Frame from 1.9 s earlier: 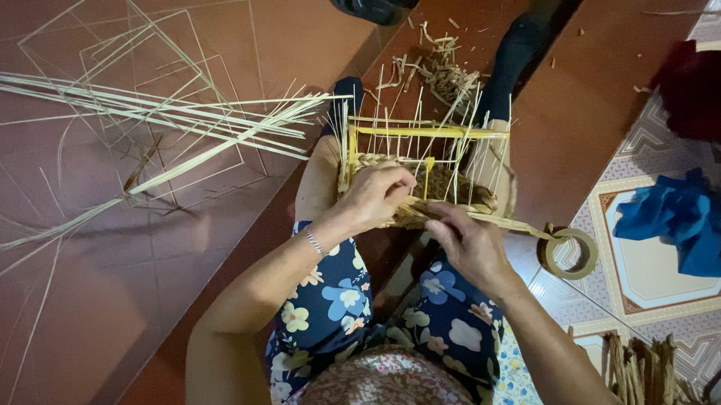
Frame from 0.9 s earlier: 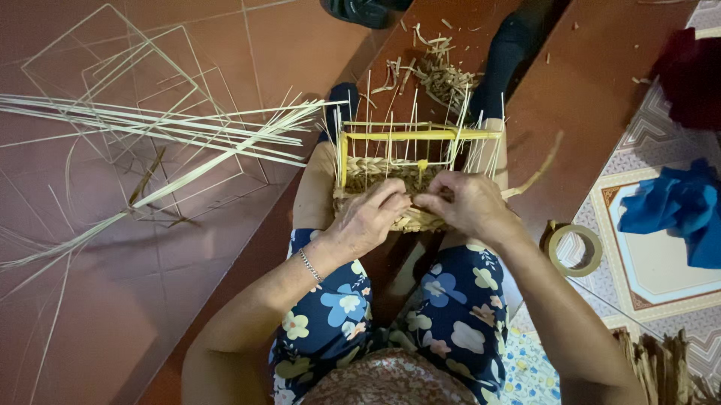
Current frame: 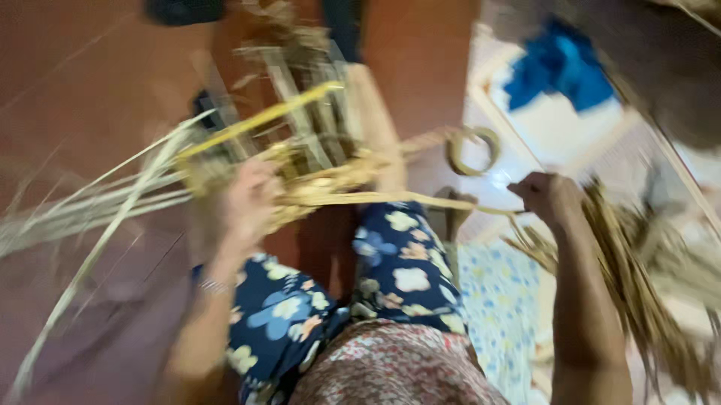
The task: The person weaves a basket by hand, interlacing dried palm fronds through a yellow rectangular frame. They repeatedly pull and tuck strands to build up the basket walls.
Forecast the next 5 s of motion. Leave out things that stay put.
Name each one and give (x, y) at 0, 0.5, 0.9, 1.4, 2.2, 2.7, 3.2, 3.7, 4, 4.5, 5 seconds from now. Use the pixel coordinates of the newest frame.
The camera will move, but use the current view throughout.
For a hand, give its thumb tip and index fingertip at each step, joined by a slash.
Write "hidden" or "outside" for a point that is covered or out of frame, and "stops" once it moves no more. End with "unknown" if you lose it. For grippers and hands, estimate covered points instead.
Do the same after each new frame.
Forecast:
woven basket with yellow frame: (282, 160) (275, 149) (272, 145) (267, 150) (287, 161) (291, 168) (300, 176) (305, 174) (309, 169) (305, 170) (305, 174)
long dried brown frond: hidden (565, 266) (558, 269) (554, 257) (547, 226) (491, 207) (401, 199) (403, 197) (395, 207) (391, 175) (282, 101)
left hand: (277, 172)/(274, 168) (257, 175)/(254, 169) (259, 173)/(255, 167) (257, 175)/(254, 167) (282, 188)/(280, 178) (283, 199)/(278, 190) (307, 230)/(298, 231) (303, 192)/(277, 156) (310, 200)/(318, 183) (316, 203)/(318, 191) (306, 190)/(300, 182)
right hand: (512, 190)/(522, 193) (527, 233)/(535, 229) (495, 241)/(508, 229) (502, 225)/(503, 223) (498, 188)/(500, 181) (397, 154)/(396, 144) (323, 198)/(316, 194) (355, 214)/(355, 200) (380, 221)/(382, 202) (406, 174)/(412, 165) (328, 173)/(316, 171)

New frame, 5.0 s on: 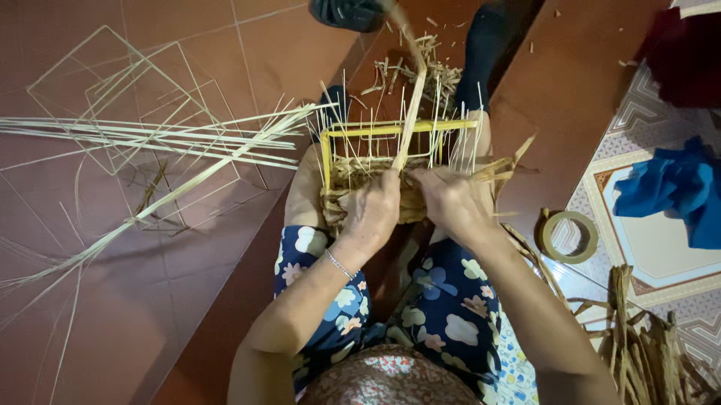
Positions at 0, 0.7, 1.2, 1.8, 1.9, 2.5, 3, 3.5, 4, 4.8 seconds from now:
long dried brown frond: (415, 101) (354, 140) (364, 114) (370, 145) (378, 159) (421, 177) (522, 189) (532, 207) (528, 201) (517, 244)
left hand: (392, 185)/(390, 176) (386, 202)/(391, 180) (332, 178)/(323, 181) (336, 180)/(326, 182) (337, 180)/(326, 182) (332, 177)/(326, 167) (331, 174)/(325, 164) (403, 179)/(408, 183) (416, 184)/(418, 185) (421, 202)/(421, 199)
right hand: (420, 179)/(410, 173) (432, 178)/(428, 168) (419, 180)/(421, 175) (433, 190)/(432, 191) (449, 185)/(445, 193) (483, 193)/(472, 204) (542, 214)/(530, 220) (454, 238)/(462, 226) (456, 228)/(466, 221) (454, 191)/(458, 191)

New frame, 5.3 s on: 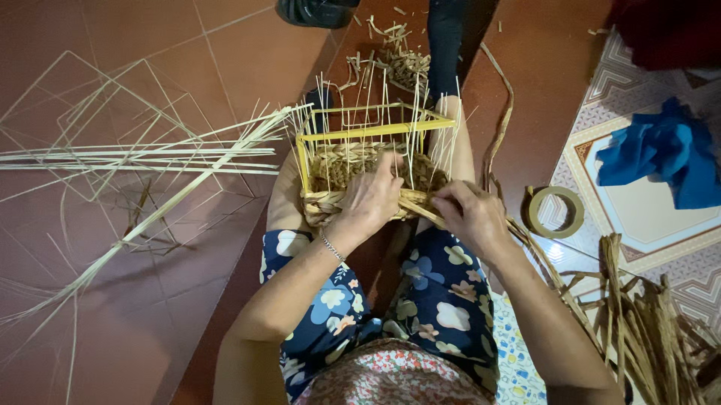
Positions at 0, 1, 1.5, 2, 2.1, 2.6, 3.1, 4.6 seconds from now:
woven basket with yellow frame: (376, 168) (373, 172) (374, 172) (372, 169) (371, 170) (374, 171) (368, 176) (363, 175)
left hand: (390, 183)/(391, 164) (424, 202)/(415, 201) (408, 203)/(409, 201) (394, 182)/(415, 147) (402, 181)/(412, 171) (422, 212)/(431, 194) (418, 196)/(422, 186) (419, 192)/(426, 185)
right hand: (432, 199)/(439, 192) (479, 195)/(483, 190) (429, 191)/(449, 189) (453, 220)/(457, 201) (457, 215)/(457, 203) (463, 198)/(461, 192) (463, 191)/(465, 181) (483, 175)/(484, 174)

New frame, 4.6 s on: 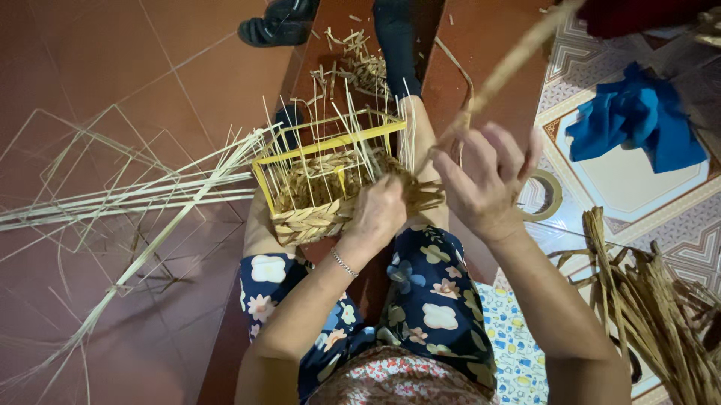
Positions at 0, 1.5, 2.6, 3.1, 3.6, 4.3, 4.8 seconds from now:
woven basket with yellow frame: (336, 180) (319, 184) (329, 174) (336, 174) (335, 176) (336, 170) (336, 170)
curved dried brown frond: (469, 92) (457, 123) (485, 125) (481, 111) (474, 119) hidden hidden
left hand: (394, 189)/(401, 181) (392, 187)/(392, 179) (417, 210)/(418, 209) (405, 177)/(402, 158) (403, 182)/(405, 182) (406, 192)/(405, 191) (388, 194)/(397, 196)
right hand: (446, 165)/(446, 165) (456, 175)/(462, 180) (449, 203)/(449, 198) (426, 163)/(425, 161) (423, 174)/(424, 160) (420, 225)/(410, 240) (426, 180)/(419, 177)

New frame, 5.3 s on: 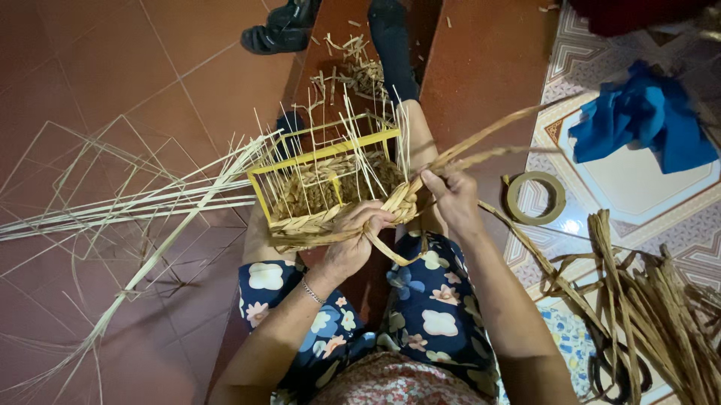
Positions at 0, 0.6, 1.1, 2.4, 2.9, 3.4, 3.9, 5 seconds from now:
left hand: (380, 220)/(387, 218) (400, 248)/(421, 228) (404, 173)/(390, 144) (369, 241)/(366, 238) (393, 291)/(398, 271) (391, 201)/(390, 194) (415, 249)/(418, 233) (240, 236)/(215, 222)
right hand: (427, 172)/(422, 170) (406, 173)/(403, 167) (409, 181)/(398, 181) (410, 210)/(397, 190) (395, 182)/(396, 186) (407, 196)/(407, 182) (392, 188)/(391, 192) (389, 187)/(408, 159)

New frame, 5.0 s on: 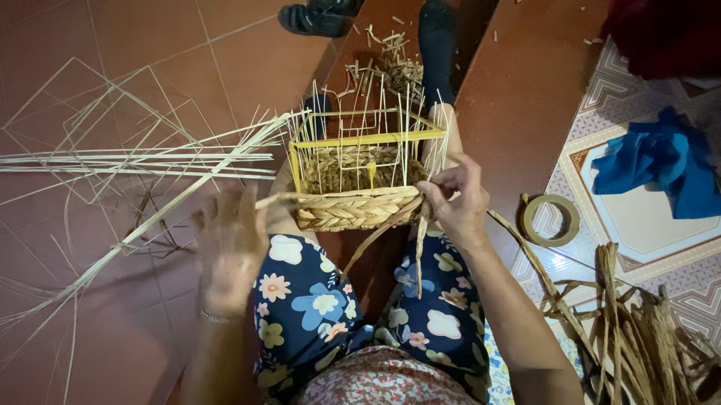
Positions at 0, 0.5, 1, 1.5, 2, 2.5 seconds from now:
woven basket with yellow frame: (365, 178) (361, 179) (404, 167) (383, 161) (394, 168) (415, 183)
thin pale palm strips: hidden hidden hidden outside outside (620, 250)
left hand: (272, 201)/(250, 182) (397, 228)/(391, 216) (376, 203)/(380, 193) (358, 199)/(354, 187) (372, 202)/(370, 183) (490, 285)/(493, 278)
right hand: (422, 183)/(447, 159) (420, 185)/(418, 185) (444, 195)/(459, 192) outside outside (562, 286)/(567, 281)

